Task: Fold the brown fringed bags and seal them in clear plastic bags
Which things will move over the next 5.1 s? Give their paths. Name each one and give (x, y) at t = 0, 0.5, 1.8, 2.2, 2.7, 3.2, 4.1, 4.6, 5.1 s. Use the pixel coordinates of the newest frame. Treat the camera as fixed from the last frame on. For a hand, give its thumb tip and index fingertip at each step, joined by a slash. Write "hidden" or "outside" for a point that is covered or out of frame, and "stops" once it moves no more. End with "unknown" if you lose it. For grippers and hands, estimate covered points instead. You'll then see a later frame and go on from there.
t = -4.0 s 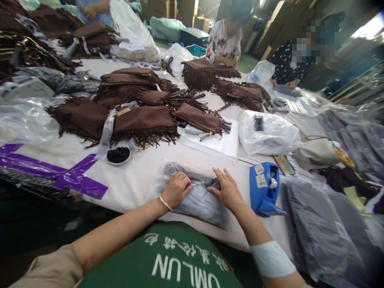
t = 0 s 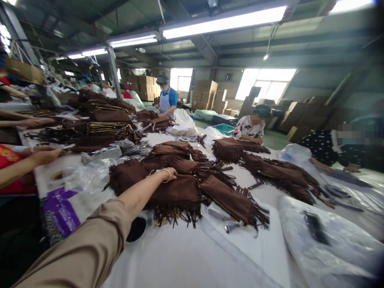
brown fringed bag: (175, 192) (209, 201) outside outside outside outside outside outside outside
left hand: (179, 177)/(177, 175) (196, 217)/(200, 209) (156, 271)/(163, 268) (153, 271)/(161, 263) outside outside outside outside outside

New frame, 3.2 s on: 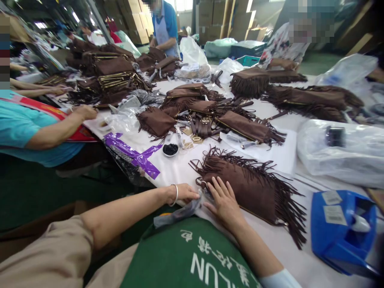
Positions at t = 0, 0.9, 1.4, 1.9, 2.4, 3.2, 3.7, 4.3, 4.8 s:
brown fringed bag: (247, 189) (248, 187) (245, 185) (237, 191) (235, 198) (235, 197) (246, 202) (243, 200) (244, 198)
left hand: (204, 197)/(199, 202) (203, 184)/(204, 182) (191, 173)/(193, 177) (210, 178)/(211, 181) (208, 169)/(215, 176) (201, 162)/(206, 160) (229, 201)/(237, 187) (241, 228)/(265, 227) (244, 221)/(262, 223)
right hand: (208, 200)/(209, 183) (221, 197)/(211, 180) (226, 190)/(216, 174) (228, 202)/(212, 181) (224, 213)/(210, 190) (223, 217)/(207, 194) (233, 224)/(227, 209) (313, 273)/(297, 258) (320, 229)/(283, 203)

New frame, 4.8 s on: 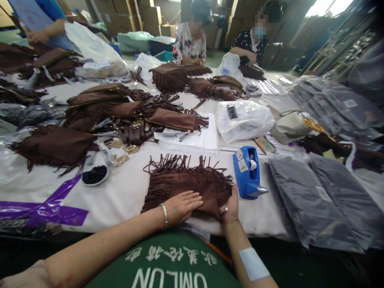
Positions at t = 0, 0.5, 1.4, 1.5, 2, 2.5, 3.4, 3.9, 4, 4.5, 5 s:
brown fringed bag: (187, 190) (178, 190) (181, 193) (182, 191) (180, 188) (181, 194) (181, 195) (183, 198) stops
left hand: (191, 212)/(204, 204) (192, 214)/(200, 215) (160, 161)/(165, 170) (165, 158)/(170, 167) (177, 166)/(184, 168) (174, 209)/(181, 200) (179, 191)/(184, 183) (187, 191)/(189, 184) (189, 193)/(189, 190) (190, 180)/(196, 176) (202, 194)/(201, 192)
right hand: (236, 184)/(214, 178) (192, 196)/(193, 179) (201, 161)/(195, 169) (198, 158)/(192, 167) (193, 164)/(186, 162) (216, 178)/(202, 180) (183, 204)/(179, 204) (195, 184)/(188, 174) (196, 184)/(188, 179) (193, 198)/(186, 192) (211, 172)/(205, 168)

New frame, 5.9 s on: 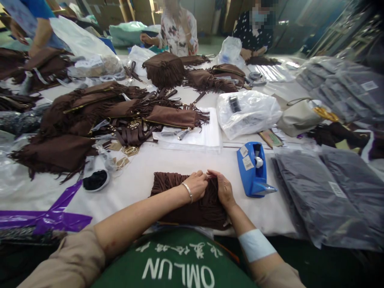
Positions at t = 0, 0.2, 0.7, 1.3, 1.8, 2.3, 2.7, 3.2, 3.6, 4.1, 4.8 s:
brown fringed bag: (189, 198) (190, 199) (186, 200) (183, 203) (185, 204) (183, 200) (178, 208) (182, 207) (180, 202) (186, 188) (182, 191)
left hand: (206, 189)/(206, 186) (206, 188)/(206, 185) (199, 213)/(205, 208) (184, 213)/(187, 205) (181, 191)/(182, 181) (175, 210)/(180, 199) (172, 233)/(179, 225) (95, 181)/(96, 182) (148, 148)/(150, 149) (185, 134)/(183, 135) (192, 133)/(187, 136)
right hand: (220, 175)/(210, 172) (220, 175)/(209, 172) (219, 175)/(209, 173) (188, 188)/(184, 181) (183, 192)/(189, 191) (189, 235)/(179, 219) (168, 194)/(161, 180) (163, 209)/(154, 197) (160, 210)/(154, 194) (164, 206)/(157, 192) (208, 142)/(204, 131)

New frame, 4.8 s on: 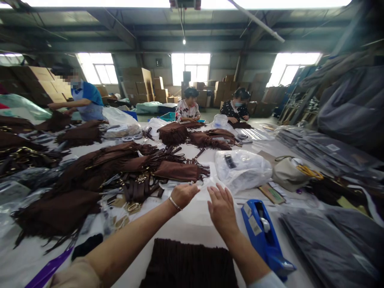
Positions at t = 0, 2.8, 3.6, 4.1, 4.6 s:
brown fringed bag: (189, 266) outside outside (184, 250) (185, 259)
clear plastic bag: (198, 196) outside (199, 248) (187, 274) (188, 277)
left hand: (198, 192)/(193, 194) outside (134, 209)/(143, 194) outside/(132, 279) outside
right hand: (212, 202)/(209, 191) outside (267, 225)/(259, 206) outside outside

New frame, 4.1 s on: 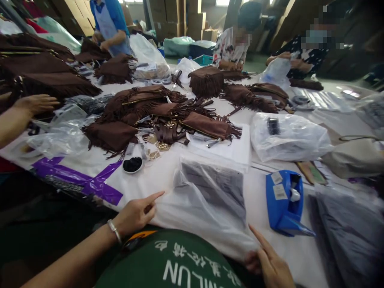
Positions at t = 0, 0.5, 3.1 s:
brown fringed bag: (211, 186) (209, 191) (209, 195)
clear plastic bag: (207, 202) (206, 203) (209, 209)
left hand: (155, 208)/(164, 190) (162, 221)/(179, 213) (213, 274)/(227, 267)
right hand: (258, 245)/(255, 228) (246, 251)/(225, 232) (251, 258)/(248, 236)

